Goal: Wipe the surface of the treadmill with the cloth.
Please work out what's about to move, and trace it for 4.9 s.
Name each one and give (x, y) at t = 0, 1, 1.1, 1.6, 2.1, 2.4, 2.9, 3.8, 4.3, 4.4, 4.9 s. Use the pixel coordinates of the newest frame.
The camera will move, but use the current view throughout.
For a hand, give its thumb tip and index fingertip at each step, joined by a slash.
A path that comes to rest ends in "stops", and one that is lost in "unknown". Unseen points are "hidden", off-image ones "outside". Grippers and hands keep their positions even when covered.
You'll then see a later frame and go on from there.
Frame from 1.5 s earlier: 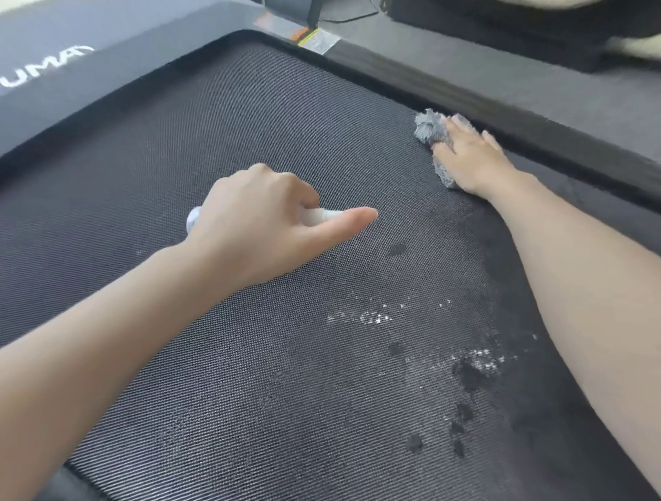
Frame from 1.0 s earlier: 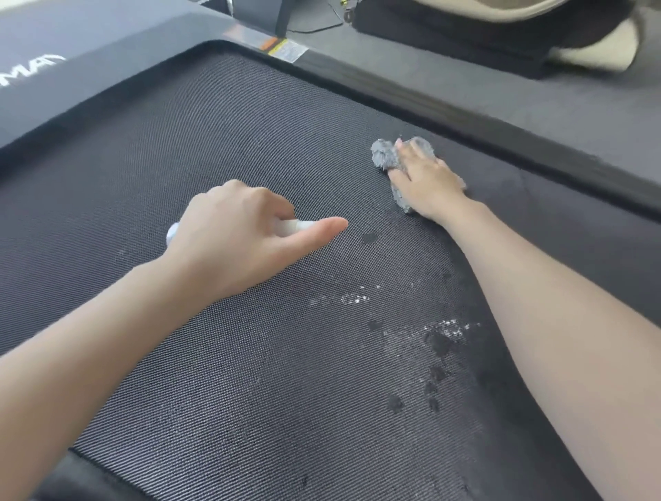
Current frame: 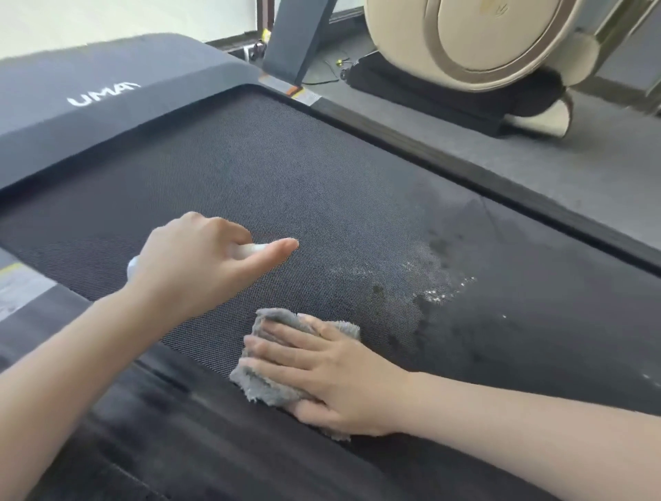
gray fluffy cloth: (289, 364) (464, 359) (466, 359) (465, 354) (462, 350) (463, 339) (464, 328) (464, 331) (481, 337) (488, 340) (538, 362)
small white and blue spray bottle: (196, 260) (263, 296) (275, 284) (330, 238) (373, 187) (390, 180) (418, 171) (393, 217) (331, 302) (320, 321) (343, 384)
left hand: (295, 244)/(212, 266) (356, 288)/(278, 297) (363, 273)/(288, 289) (396, 230)/(339, 246) (428, 177)/(389, 196) (443, 170)/(405, 187) (466, 165)/(431, 179) (452, 218)/(402, 224) (416, 320)/(334, 316) (408, 342)/(324, 334) (437, 434)/(346, 392)
right hand: (291, 394)/(251, 351) (444, 360)/(436, 315) (449, 362)/(436, 315) (451, 356)/(438, 311) (448, 353)/(434, 309) (448, 344)/(435, 302) (450, 332)/(439, 292) (453, 332)/(439, 292) (465, 334)/(463, 296) (474, 338)/(471, 299) (526, 359)/(527, 322)

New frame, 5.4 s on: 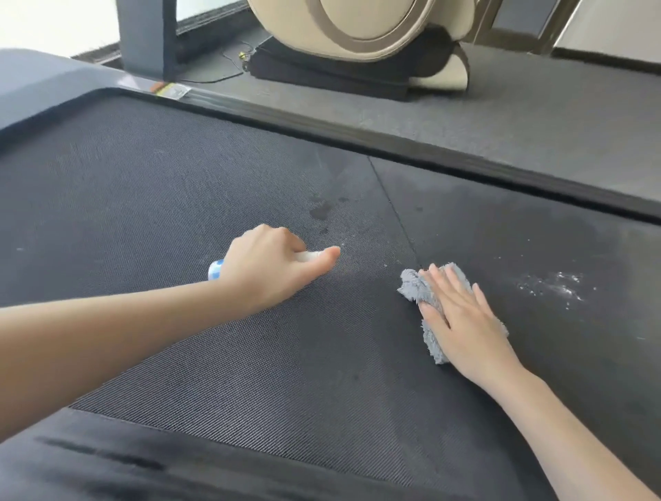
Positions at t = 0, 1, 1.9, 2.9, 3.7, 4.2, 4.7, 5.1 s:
gray fluffy cloth: (441, 307) (389, 285) (131, 354) (182, 283) (203, 294) (267, 233) (157, 339) (203, 259)
small white and blue spray bottle: (268, 263) hidden outside (12, 270) (10, 274) (12, 273) (49, 257) (112, 226)
left hand: (343, 246)/(283, 270) (313, 149)/(267, 201) (9, 165)/(31, 256) (52, 195)/(45, 274) (65, 229)/(56, 282) (51, 200)/(47, 272) (78, 191)/(71, 266) (152, 177)/(131, 238)
right hand: (423, 300)/(422, 264) (367, 280)/(365, 245) (125, 375)/(95, 335) (164, 295)/(146, 261) (193, 306)/(170, 272) (247, 233)/(241, 207) (152, 356)/(114, 324) (197, 268)/(168, 241)

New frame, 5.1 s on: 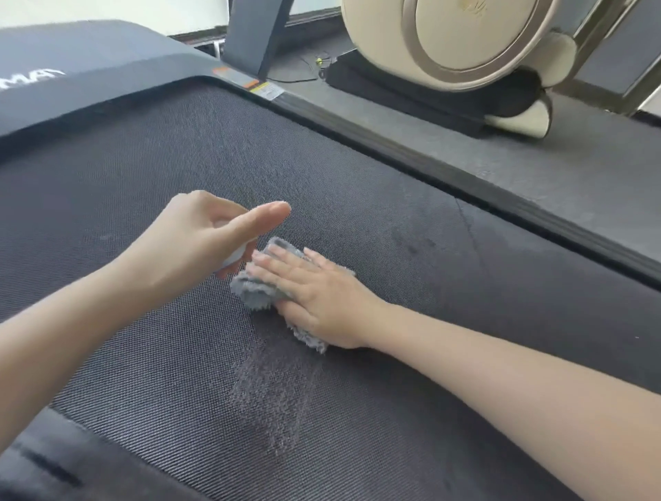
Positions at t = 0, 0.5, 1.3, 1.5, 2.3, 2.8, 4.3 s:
gray fluffy cloth: (284, 287) (353, 205) (418, 203) (389, 226) (290, 455) (313, 451) (424, 214)
small white and blue spray bottle: (222, 250) (265, 236) (278, 235) (257, 233) (273, 297) (349, 423) (402, 281)
left hand: (287, 208)/(228, 260) (325, 202)/(264, 250) (332, 201)/(271, 247) (313, 185)/(273, 247) (354, 239)/(277, 291) (469, 324)/(328, 396) (461, 250)/(388, 293)
right hand: (277, 297)/(251, 259) (349, 206)/(346, 179) (412, 203)/(420, 185) (383, 224)/(384, 198) (296, 491)/(245, 441) (312, 486)/(269, 430) (422, 217)/(423, 193)

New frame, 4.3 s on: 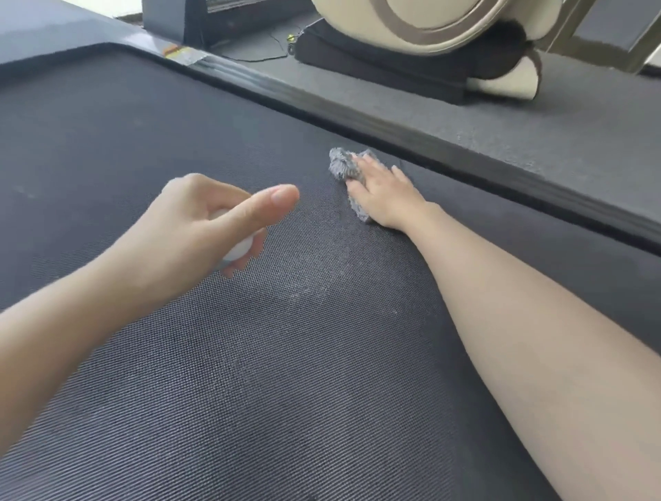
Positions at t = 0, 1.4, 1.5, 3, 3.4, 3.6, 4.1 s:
gray fluffy cloth: (356, 178) (292, 383) (246, 464) (434, 194) (451, 195) (444, 211) (367, 379)
small white and blue spray bottle: (229, 242) (61, 396) (70, 399) (244, 297) (285, 285) (278, 301) (168, 380)
left hand: (288, 191)/(238, 262) (194, 291)/(63, 388) (183, 313)/(98, 384) (328, 261)/(238, 313) (367, 256)/(282, 306) (371, 272)/(273, 320) (289, 334)/(175, 392)
right hand: (350, 180)/(355, 154) (277, 417)/(260, 343) outside/(209, 418) (429, 197)/(432, 179) (444, 196)/(446, 180) (437, 217)/(438, 194) (361, 420)/(347, 343)

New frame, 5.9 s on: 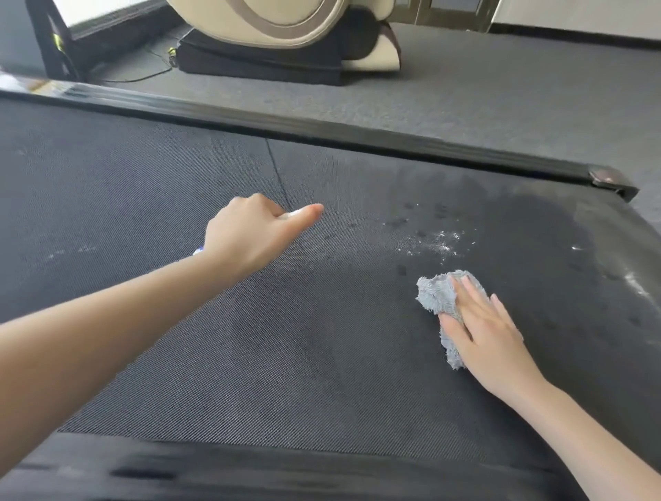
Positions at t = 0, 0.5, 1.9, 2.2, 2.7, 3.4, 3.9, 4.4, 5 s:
gray fluffy cloth: (455, 309) (449, 292) (418, 242) (418, 241) (417, 242) (259, 365) (292, 235) (334, 166) (344, 178)
small white and blue spray bottle: (253, 231) (295, 160) (303, 155) (283, 190) (286, 257) (178, 279) (208, 248) (238, 229) (258, 228)
left hand: (318, 200)/(275, 237) (345, 127)/(316, 167) (347, 129)/(318, 164) (332, 166)/(293, 204) (347, 226)/(282, 270) (218, 204)/(201, 284) (244, 182)/(220, 256) (268, 179)/(228, 242) (293, 178)/(251, 242)
right hand: (443, 309)/(447, 270) (438, 294)/(441, 258) (405, 241)/(407, 219) (406, 242)/(409, 220) (409, 241)/(409, 218) (269, 386)/(236, 346) (291, 242)/(275, 212) (331, 169)/(330, 151) (341, 180)/(342, 159)

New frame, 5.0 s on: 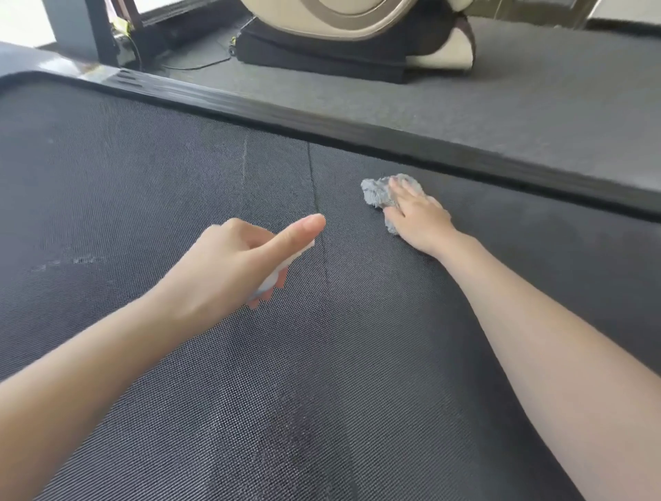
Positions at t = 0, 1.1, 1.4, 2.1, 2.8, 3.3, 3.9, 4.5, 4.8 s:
gray fluffy cloth: (393, 199) (272, 492) outside outside (353, 463) (398, 261) (462, 190) (436, 315) (436, 496)
small white and blue spray bottle: (266, 279) (222, 332) (277, 351) (293, 444) (304, 469) (341, 354) (360, 336) (378, 393) (349, 454)
left hand: (321, 220)/(260, 288) (287, 262)/(254, 324) (349, 282)/(292, 335) (426, 405)/(299, 412) (444, 430)/(299, 435) (437, 325)/(333, 356) (441, 307)/(349, 341) (494, 379)/(367, 390) (495, 460)/(350, 427)
right hand: (389, 203)/(394, 177) outside/(239, 466) outside/(284, 492) outside (358, 499)/(310, 434) (398, 276)/(379, 236) (459, 197)/(458, 175) (434, 330)/(411, 285) outside/(391, 461)

